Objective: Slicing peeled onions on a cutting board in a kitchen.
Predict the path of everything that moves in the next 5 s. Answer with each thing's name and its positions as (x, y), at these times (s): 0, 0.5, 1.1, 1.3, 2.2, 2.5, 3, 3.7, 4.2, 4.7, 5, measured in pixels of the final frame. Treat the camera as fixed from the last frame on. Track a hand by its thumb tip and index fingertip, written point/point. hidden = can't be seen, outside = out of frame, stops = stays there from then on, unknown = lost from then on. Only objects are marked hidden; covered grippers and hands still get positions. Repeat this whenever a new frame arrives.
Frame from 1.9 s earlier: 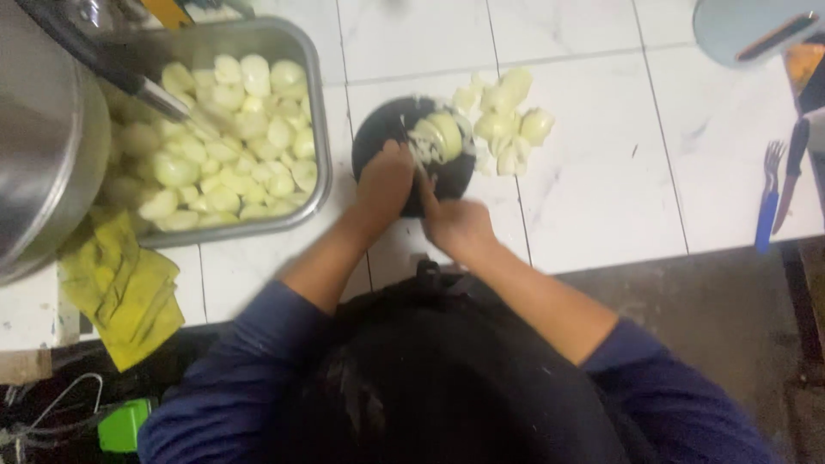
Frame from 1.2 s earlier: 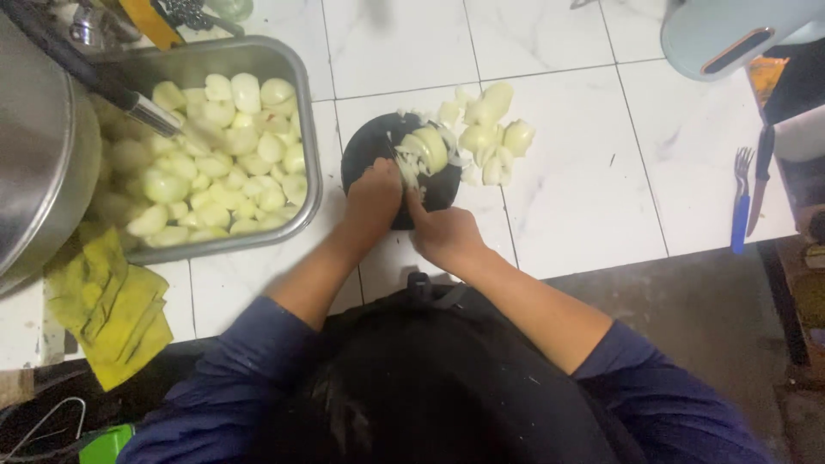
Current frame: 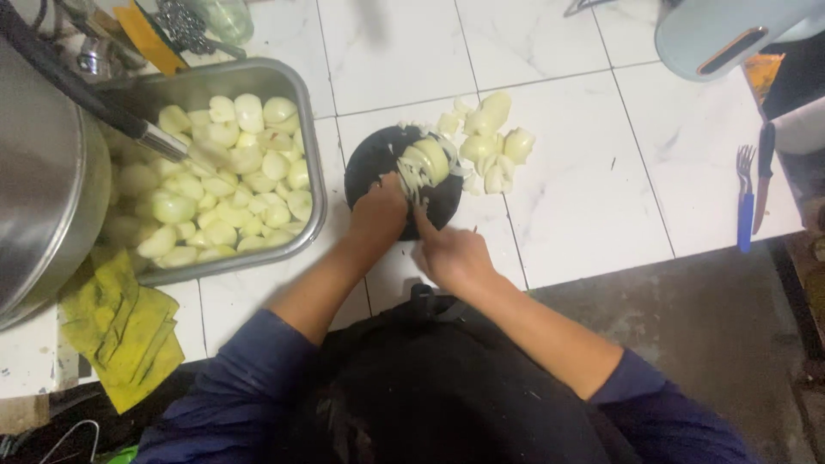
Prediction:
dark-handled kitchen knife: (415, 202) (411, 188) (453, 173) (468, 169) (467, 199) (452, 203) (456, 201) (443, 192) (427, 181) (422, 185) (419, 188)
sliced peeled onion: (423, 165) (422, 168) (456, 141) (473, 137) stops
small peeled onion piece: hidden hidden hidden hidden (266, 197) (240, 190) (211, 216) (412, 181) (413, 172) stops
left hand: (396, 193)/(391, 183) (392, 193)/(391, 187) (261, 197)/(261, 193) (269, 218)/(266, 209) (280, 203)/(252, 190) (231, 189)/(239, 175) (234, 231)/(221, 206) (401, 180)/(411, 166) (403, 171)/(410, 163) (400, 173)/(405, 164) (398, 173)/(402, 162)
right hand: (421, 245)/(423, 198) (424, 229)/(415, 192) (466, 208)/(454, 176) (480, 203)/(473, 171) (484, 251)/(476, 209) (471, 249)/(462, 207) (472, 245)/(463, 203) (449, 231)/(448, 194) (442, 223)/(435, 184) (437, 230)/(431, 190) (432, 225)/(427, 185)

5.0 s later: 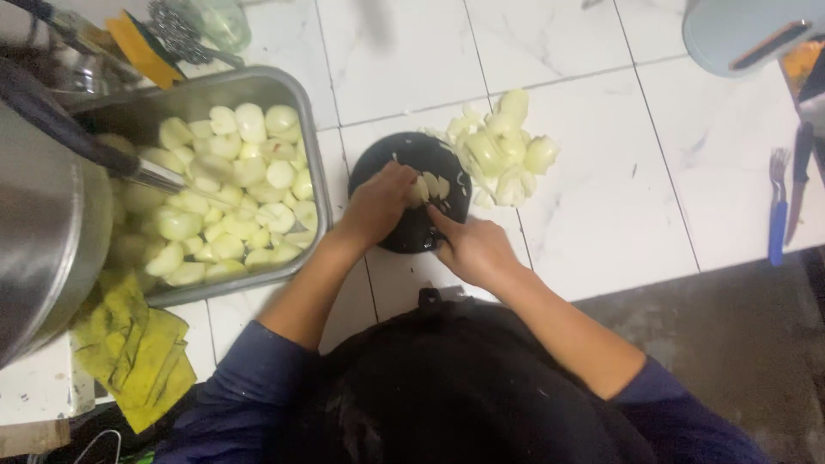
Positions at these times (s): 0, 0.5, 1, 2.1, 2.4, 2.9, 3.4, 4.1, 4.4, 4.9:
dark-handled kitchen knife: (428, 206) (431, 211) (438, 219) (423, 213) (418, 205) (410, 196) (408, 198) (476, 186) (464, 205) (472, 206)
small peeled onion piece: (424, 188) (423, 185) (423, 179) (426, 184) (427, 177) (423, 170) (423, 173) (447, 147) stops
left hand: (406, 188)/(410, 178) (404, 191)/(408, 175) (403, 182)/(406, 173) (397, 190)/(402, 188) (403, 184)/(402, 186) (398, 183)/(399, 179) (377, 188)/(370, 165) (277, 209)/(270, 204) (277, 214)/(268, 215) (297, 209)/(280, 187)
right hand: (442, 245)/(436, 202) (437, 250)/(432, 207) (441, 253)/(441, 215) (432, 245)/(423, 203) (427, 249)/(423, 203) (423, 246)/(420, 200) (422, 247)/(412, 201) (491, 226)/(492, 196) (493, 231)/(494, 214) (491, 237)/(494, 222)

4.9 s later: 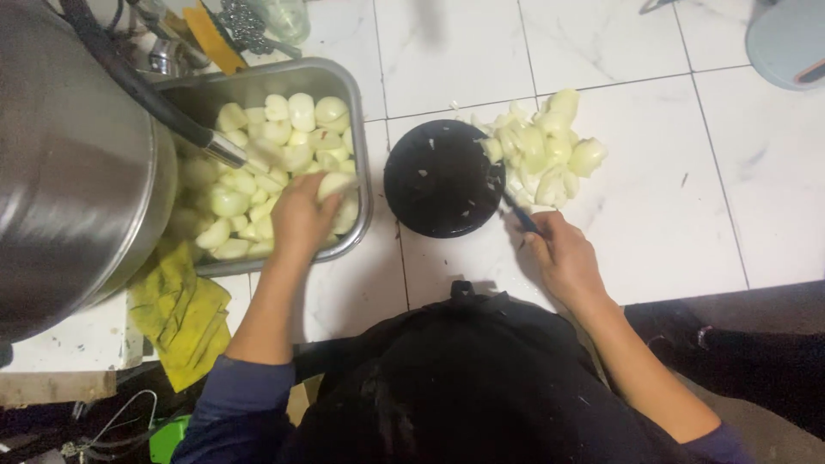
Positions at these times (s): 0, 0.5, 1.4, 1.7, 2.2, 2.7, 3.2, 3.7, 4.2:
dark-handled kitchen knife: (512, 205) (497, 213) (481, 189) (477, 192) (462, 185) (457, 189) (456, 201) (457, 191) (447, 187)
large peeled onion half: (334, 188) (434, 179) (447, 182) (443, 183) (445, 179) (443, 174) (445, 180) (443, 174) (442, 172)
left hand: (340, 196)/(327, 174) (427, 203)/(432, 167) (438, 177)/(451, 169) (437, 173)/(447, 166) (434, 176)/(440, 173) (431, 176)/(444, 167) (426, 182)/(439, 166) (428, 185)/(434, 163) (427, 183)/(433, 161)
right hand: (529, 236)/(534, 222) (503, 250)/(506, 216) (487, 224)/(482, 186) (483, 224)/(475, 188) (476, 220)/(468, 185) (471, 224)/(465, 186) (465, 233)/(458, 193) (467, 237)/(466, 192) (466, 226)/(452, 185)

